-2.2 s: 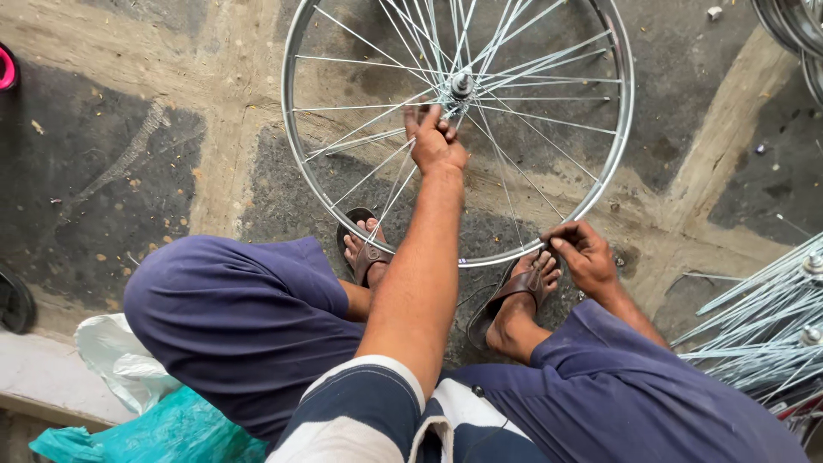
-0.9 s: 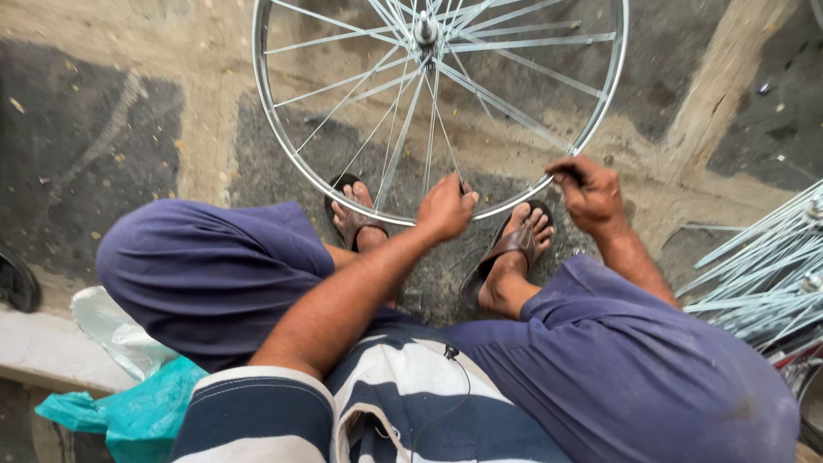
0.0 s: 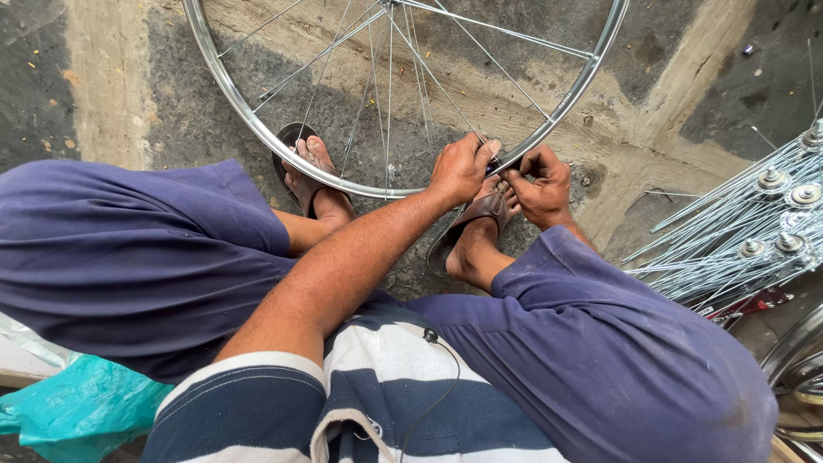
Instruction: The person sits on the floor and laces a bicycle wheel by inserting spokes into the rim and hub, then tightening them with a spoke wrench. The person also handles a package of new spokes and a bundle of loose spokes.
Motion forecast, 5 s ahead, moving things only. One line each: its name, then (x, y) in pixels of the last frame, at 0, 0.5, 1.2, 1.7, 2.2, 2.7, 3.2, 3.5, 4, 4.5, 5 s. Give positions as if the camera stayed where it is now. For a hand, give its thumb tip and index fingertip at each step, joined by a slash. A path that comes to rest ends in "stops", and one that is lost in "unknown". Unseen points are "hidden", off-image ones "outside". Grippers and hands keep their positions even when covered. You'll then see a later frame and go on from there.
silver spoked bicycle wheel: (399, 15) (399, 13) (391, 4) (390, 16) (395, 7) outside outside outside outside outside (554, 66)
left hand: (496, 145)/(485, 154) (493, 146)/(485, 152) (486, 157)/(477, 151) (484, 152)/(471, 154) (485, 155)/(471, 158) (487, 160)/(483, 159) (488, 156)/(474, 161) (490, 152)/(473, 158) (495, 158)/(482, 150) (489, 170)/(480, 160) (593, 235)/(594, 218)
right hand: (509, 169)/(525, 172) (508, 165)/(530, 165) (585, 204)/(596, 199) (587, 193)/(591, 186) (568, 173)/(574, 175) (577, 183)/(578, 176) (592, 189)/(597, 182) (594, 201)/(600, 194) (583, 236)/(585, 231) (569, 202)/(566, 209) outside

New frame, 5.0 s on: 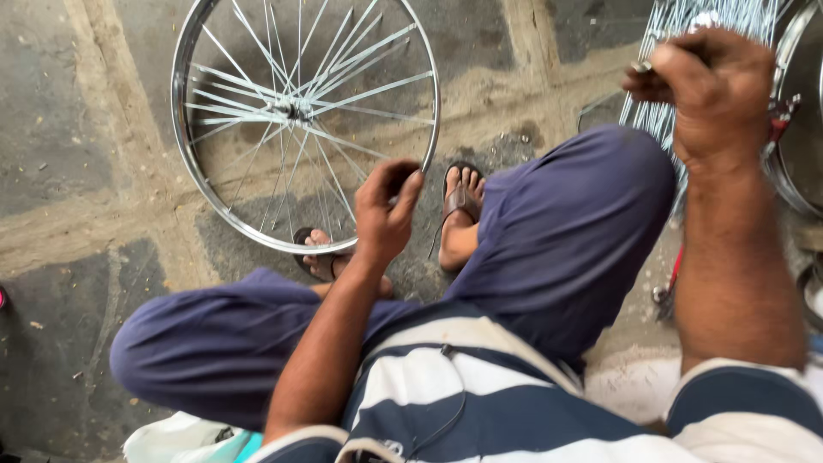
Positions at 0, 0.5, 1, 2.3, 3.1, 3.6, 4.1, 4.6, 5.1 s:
silver spoked bicycle wheel: (300, 111) (284, 126) (267, 120) (298, 120) (297, 123) (297, 126) (277, 110) (286, 119) (285, 116)
small metal spoke nipple: (640, 67) (419, 178) (405, 184) hidden hidden hidden hidden hidden hidden
left hand: (416, 177)/(414, 167) (414, 187)/(413, 177) (400, 186)/(401, 174) (404, 171)/(397, 175) (401, 170)/(396, 176) (402, 169)/(397, 173) (403, 184)/(403, 164) (417, 175)/(418, 165) (418, 182)/(418, 161)
right hand: (671, 62)/(658, 70) (425, 172)/(426, 176) (415, 187)/(411, 178) (418, 196)/(419, 187) (412, 187)/(426, 182) (413, 182)/(426, 178) (419, 182)/(419, 176) stops

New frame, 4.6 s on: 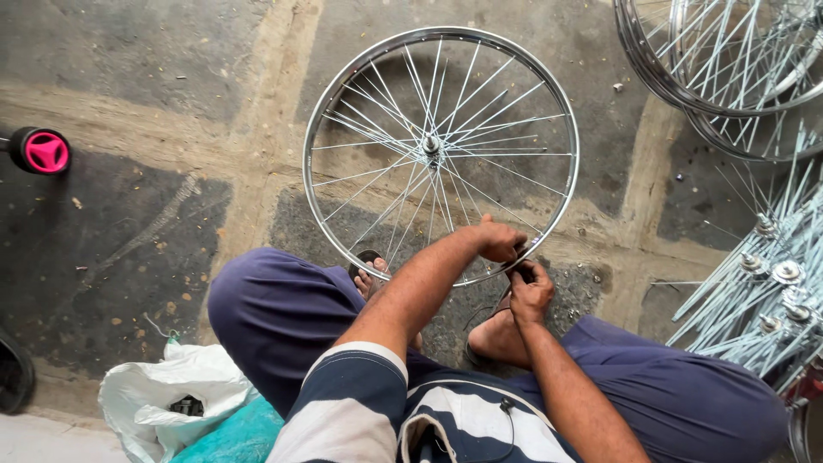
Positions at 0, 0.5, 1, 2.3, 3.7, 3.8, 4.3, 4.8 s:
silver spoked bicycle wheel: (437, 150) (441, 148) (440, 148) (439, 145) (441, 140) (440, 141) (452, 123) (522, 156)
left hand: (512, 258)/(516, 250) (516, 265)/(523, 248) (517, 264)/(525, 246) (516, 261)/(524, 245) (518, 251)/(519, 246) (521, 250)/(518, 243) (518, 205)/(524, 188) (556, 32)/(534, 25)
right hand: (513, 270)/(517, 263) (515, 269)/(520, 263) (512, 269)/(518, 264) (508, 265)/(519, 263) (518, 262)/(514, 256) (521, 263)/(522, 255) (545, 233)/(556, 227) (578, 225)/(585, 214)

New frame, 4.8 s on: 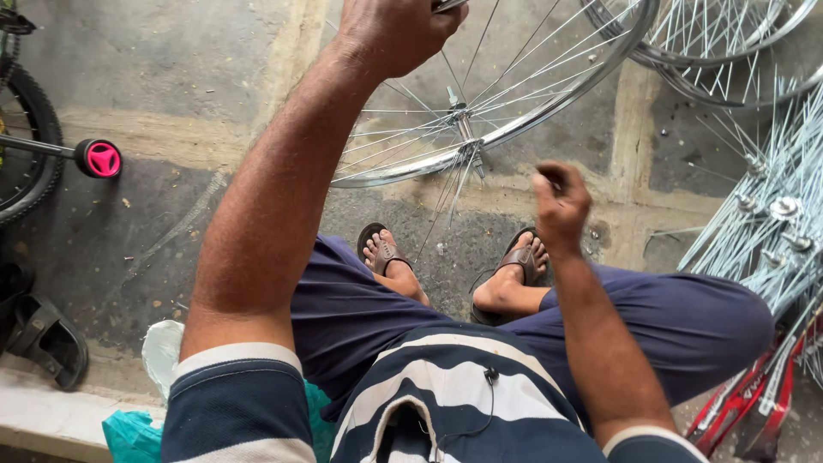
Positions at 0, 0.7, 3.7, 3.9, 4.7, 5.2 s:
silver spoked bicycle wheel: (463, 109) (455, 104) (481, 138) (480, 143) (482, 144) (437, 153)
right hand: (539, 175)/(542, 164) (505, 120)/(500, 122) (485, 179)/(485, 155) (481, 185)/(480, 174) (491, 176)/(498, 164) (514, 184)/(517, 170)

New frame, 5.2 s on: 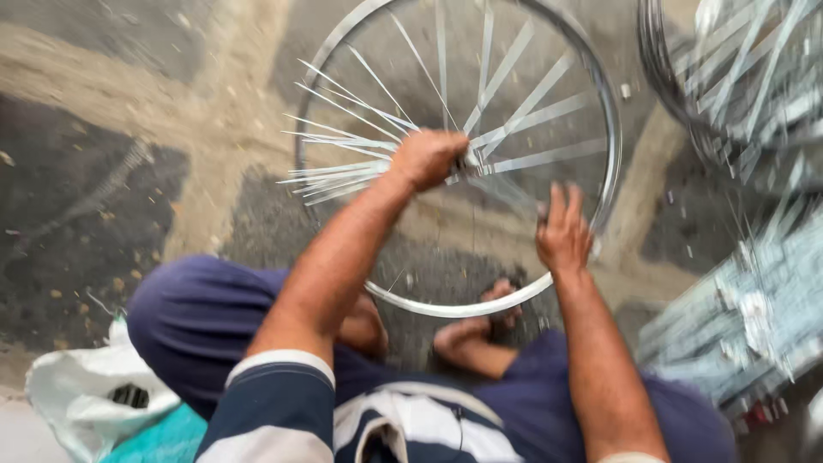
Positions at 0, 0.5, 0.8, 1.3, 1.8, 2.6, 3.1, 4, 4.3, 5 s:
silver spoked bicycle wheel: (460, 154) (452, 142) (454, 142) (455, 141) (467, 142) (466, 143) (466, 145) (462, 137) (462, 170) (452, 178)
left hand: (449, 156)/(452, 152) (454, 129)/(450, 128) (438, 115)/(461, 105) (464, 194)/(434, 161) (450, 182)/(441, 159) (452, 177)/(449, 176) (453, 182)/(447, 178) (452, 199)/(445, 201) (463, 201)/(452, 191) (456, 205)/(447, 201)
right hand: (541, 210)/(548, 194) (474, 242)/(481, 234) (453, 243)/(458, 241) (476, 180)/(481, 178) (458, 181)/(466, 173) (450, 201)/(452, 196) (467, 217)/(493, 204) (463, 252)/(478, 251) (516, 246)/(519, 242) (526, 242)/(528, 236)

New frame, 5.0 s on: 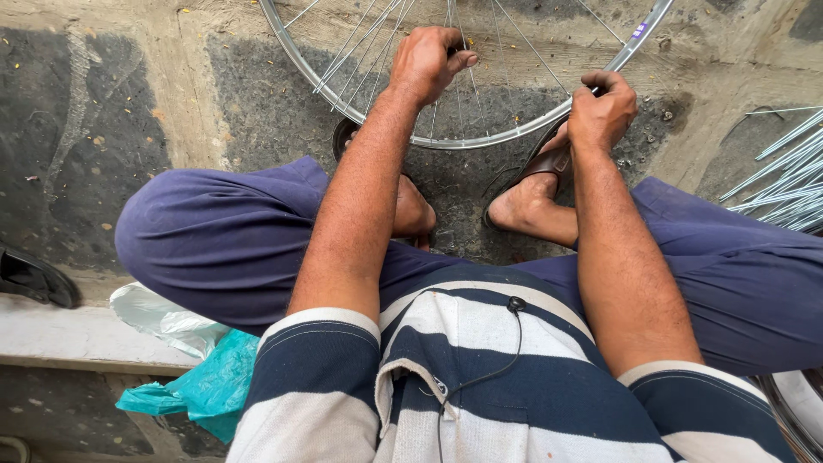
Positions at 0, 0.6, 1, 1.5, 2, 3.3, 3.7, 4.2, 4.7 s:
silver spoked bicycle wheel: (463, 15) outside outside outside outside outside outside outside outside
small metal spoke nipple: hidden hidden hidden hidden hidden hidden (639, 139) (604, 130) hidden
left hand: (474, 61)/(460, 56) (477, 105)/(468, 89) (497, 115)/(483, 101) (498, 118)/(488, 108) (503, 112)/(493, 103) (507, 113)/(500, 104) (517, 116)/(506, 110) (534, 115)/(522, 113) (543, 113)/(527, 107)
right hand: (583, 93)/(586, 82) (566, 85)/(573, 66) (788, 114)/(817, 67) (630, 111)/(640, 109) (644, 124)/(655, 117) (600, 162)/(596, 167) (650, 140)/(655, 137) (610, 136)/(616, 126) (546, 147)/(562, 142)

